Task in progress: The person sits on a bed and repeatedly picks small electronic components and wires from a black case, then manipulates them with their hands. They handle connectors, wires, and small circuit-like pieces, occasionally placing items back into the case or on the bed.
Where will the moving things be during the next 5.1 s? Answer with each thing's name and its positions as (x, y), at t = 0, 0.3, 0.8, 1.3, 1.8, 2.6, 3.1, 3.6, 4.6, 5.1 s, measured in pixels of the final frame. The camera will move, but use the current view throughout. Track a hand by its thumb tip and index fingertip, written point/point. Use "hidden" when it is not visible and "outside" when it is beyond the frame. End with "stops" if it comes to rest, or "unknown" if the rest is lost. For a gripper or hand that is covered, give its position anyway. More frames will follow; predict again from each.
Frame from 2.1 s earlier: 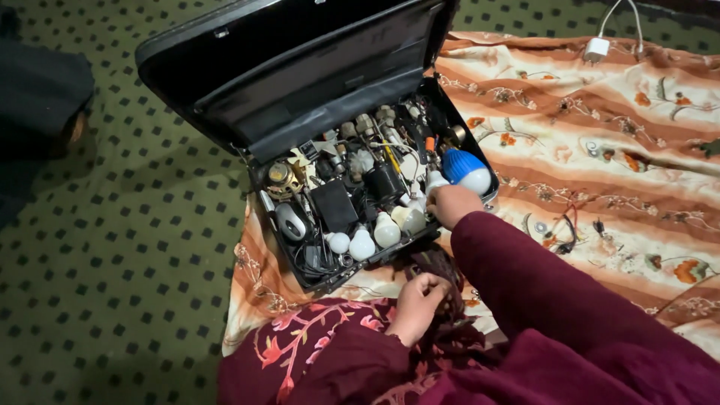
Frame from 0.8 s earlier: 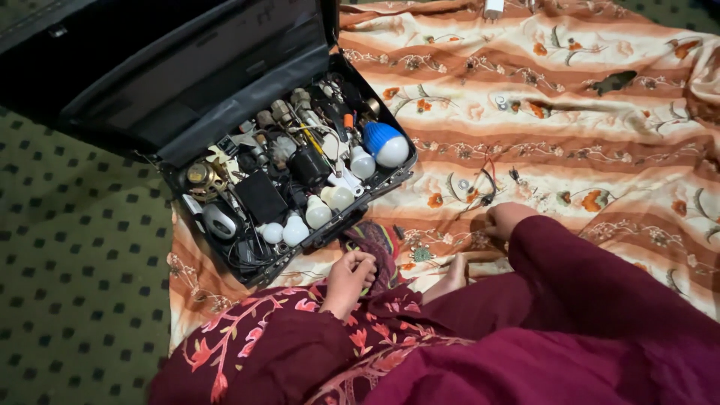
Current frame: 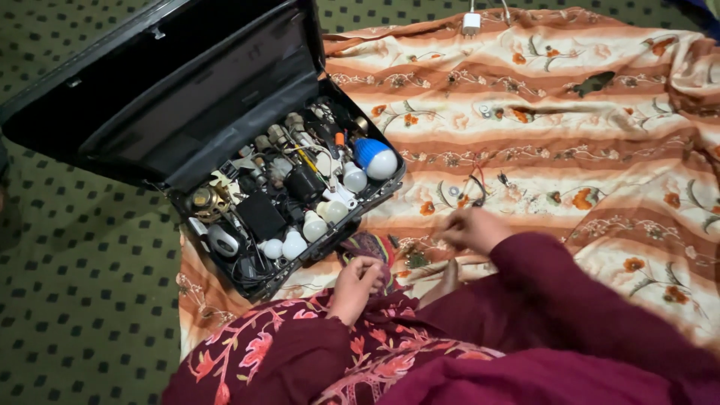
tiny thin wire component: (436, 237) (394, 270) (389, 276) (386, 269) (388, 272) (387, 271) (386, 274) (385, 259) hidden hidden
left hand: (376, 268)/(380, 264) (389, 268)/(393, 264) (384, 276)/(386, 273) (381, 270)/(382, 268) (384, 278)/(383, 274) (385, 276)/(381, 272) (383, 277)/(382, 272) (378, 262)/(379, 260) (362, 257)/(365, 257) (360, 258)/(363, 257)
right hand: (442, 241)/(442, 236) (394, 278)/(398, 275) (392, 278)/(394, 274) (390, 274)/(390, 270) (389, 275)/(390, 269) (388, 274)/(390, 268) (386, 274)/(389, 270) (390, 258)/(390, 253) (355, 197)/(357, 195) (399, 213)/(402, 207)

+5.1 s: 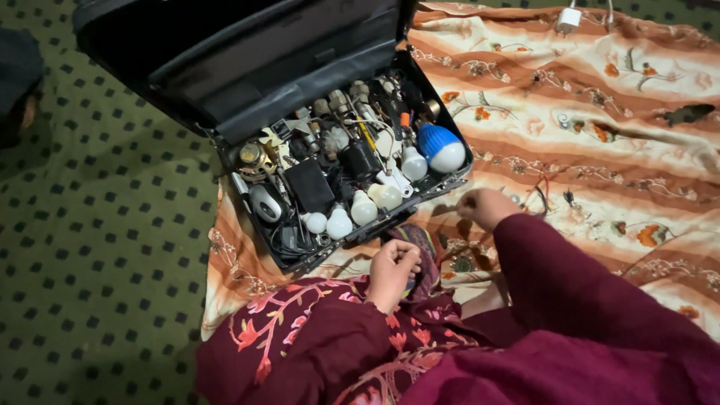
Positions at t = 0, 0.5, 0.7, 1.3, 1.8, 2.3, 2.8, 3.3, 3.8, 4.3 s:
small dark circuit piece: hidden (449, 234) (440, 236) (444, 261) (447, 254) (440, 264) (435, 267) (443, 263) (438, 267) (430, 268)
left hand: (414, 254)/(417, 254) (408, 254)/(409, 253) (410, 250)/(414, 246) (442, 268)/(441, 254) (441, 275)/(439, 267) (434, 272)/(433, 262) (426, 263)/(431, 260) (428, 272)/(428, 257) (431, 271)/(433, 258) (423, 267)/(417, 252)
right hand: (457, 214)/(459, 207) (443, 244)/(448, 233) (443, 242)/(440, 230) (443, 269)/(438, 248) (455, 256)/(452, 243) (446, 266)/(440, 253) (444, 272)/(440, 256) (448, 264)/(447, 252) (444, 267)/(442, 258) (442, 270)/(438, 259)

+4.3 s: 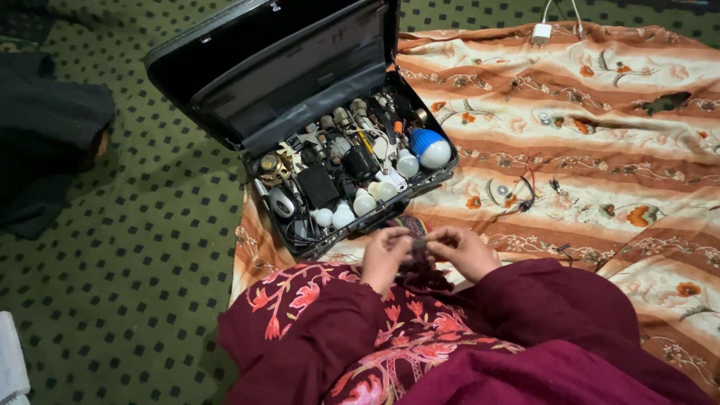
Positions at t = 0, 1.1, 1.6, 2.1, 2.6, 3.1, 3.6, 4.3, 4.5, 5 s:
round green LED circuit board: (455, 250) (455, 250) (455, 250) (455, 250) (455, 250) (455, 250) (455, 250) (430, 235) (428, 236) (434, 232)
small dark circuit piece: (419, 244) (416, 176) hidden hidden hidden hidden hidden hidden hidden hidden
left hand: (409, 240)/(406, 230) (387, 229)/(390, 224) (394, 227)/(397, 222) (396, 228)/(400, 224) (395, 228)/(399, 224) (395, 231)/(398, 226) (393, 230)/(396, 227) (427, 240)/(422, 230) (421, 236)/(417, 227) (414, 243)/(423, 224)
right hand: (430, 246)/(427, 238) (417, 177)/(418, 173) (411, 177)/(411, 177) (410, 178)/(410, 177) (412, 173)/(405, 176) (468, 231)/(470, 227) (454, 260)/(457, 239) (435, 241)/(434, 229) (442, 231)/(442, 224) (447, 239)/(447, 221)

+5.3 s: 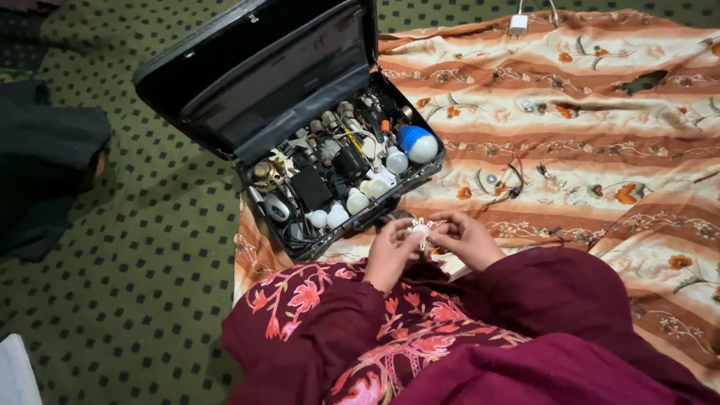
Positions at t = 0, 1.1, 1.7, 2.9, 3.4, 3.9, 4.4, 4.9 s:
left hand: (421, 235)/(411, 219) (418, 241)/(416, 235) (416, 240)/(416, 233) (410, 236)/(410, 231) (413, 238)/(410, 234) (398, 225)/(405, 224) (414, 237)/(411, 227) (411, 241)/(411, 229)
right hand: (432, 240)/(432, 216) (431, 239)/(430, 226) (430, 238)/(427, 233) (432, 236)/(426, 231) (425, 246)/(417, 233) (427, 236)/(426, 233) stops

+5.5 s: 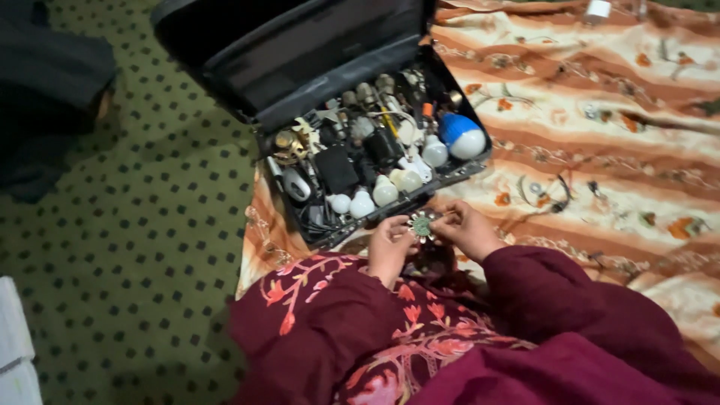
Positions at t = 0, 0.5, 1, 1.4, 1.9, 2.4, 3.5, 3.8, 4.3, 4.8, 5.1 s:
round green LED circuit board: (421, 226) (396, 177) (355, 124) (351, 123) (351, 120) (347, 126) stops
black connector with black and red wires: (558, 207) (558, 207) (558, 207) (558, 207) (558, 207) (558, 207) (501, 226) (489, 233) (478, 224) (445, 206) (466, 230)
left hand: (413, 235)/(406, 219) (392, 190)/(382, 169) (349, 128)/(342, 114) (347, 132)/(347, 126) (337, 112)/(341, 102) (490, 208)/(495, 206) (495, 220)/(494, 204) (488, 231)/(482, 215) (475, 217)/(471, 214) (441, 200)/(438, 197) (462, 221)/(457, 214)
right hand: (434, 227)/(441, 211) (394, 189)/(399, 177) (356, 138)/(360, 124) (353, 125)/(352, 120) (492, 142)/(490, 137) (600, 199)/(599, 194) (514, 241)/(509, 222) (505, 242)/(494, 219) (492, 236)/(488, 234) (505, 228)/(500, 223) (485, 243)/(482, 238)

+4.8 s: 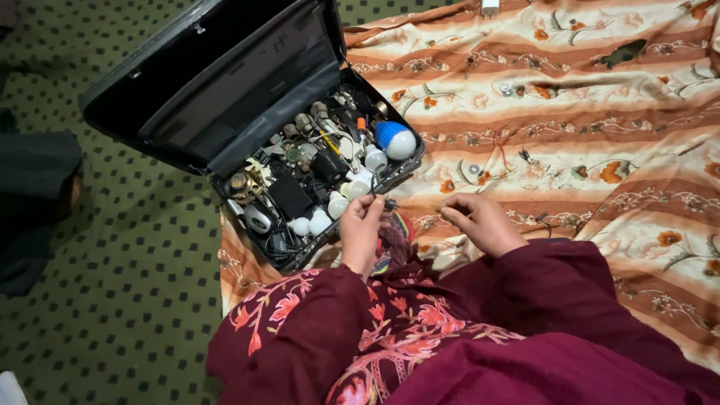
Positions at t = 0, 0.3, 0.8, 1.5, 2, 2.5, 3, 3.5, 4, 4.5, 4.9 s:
black connector with black and red wires: (389, 205) (414, 221) (415, 235) (419, 214) (413, 215) (393, 201) (422, 216) (400, 208) (403, 215) (420, 218) (397, 207)
left hand: (380, 200)/(380, 198) (406, 214)/(402, 209) (398, 212)/(398, 213) (412, 223)/(411, 207) (405, 206)/(409, 203) (383, 198)/(387, 190) (417, 208)/(414, 212) (394, 199)/(388, 208) (399, 205)/(393, 215) (414, 216)/(413, 212) (388, 201)/(390, 208)
right hand: (443, 210)/(439, 208) (426, 228)/(424, 225) (427, 242)/(425, 233) (430, 218)/(423, 228) (427, 225)/(422, 230) (434, 215)/(431, 219) (425, 226)/(430, 218) (431, 214)/(434, 214) (426, 225)/(426, 206) (427, 227)/(429, 221) (427, 228)/(434, 225)

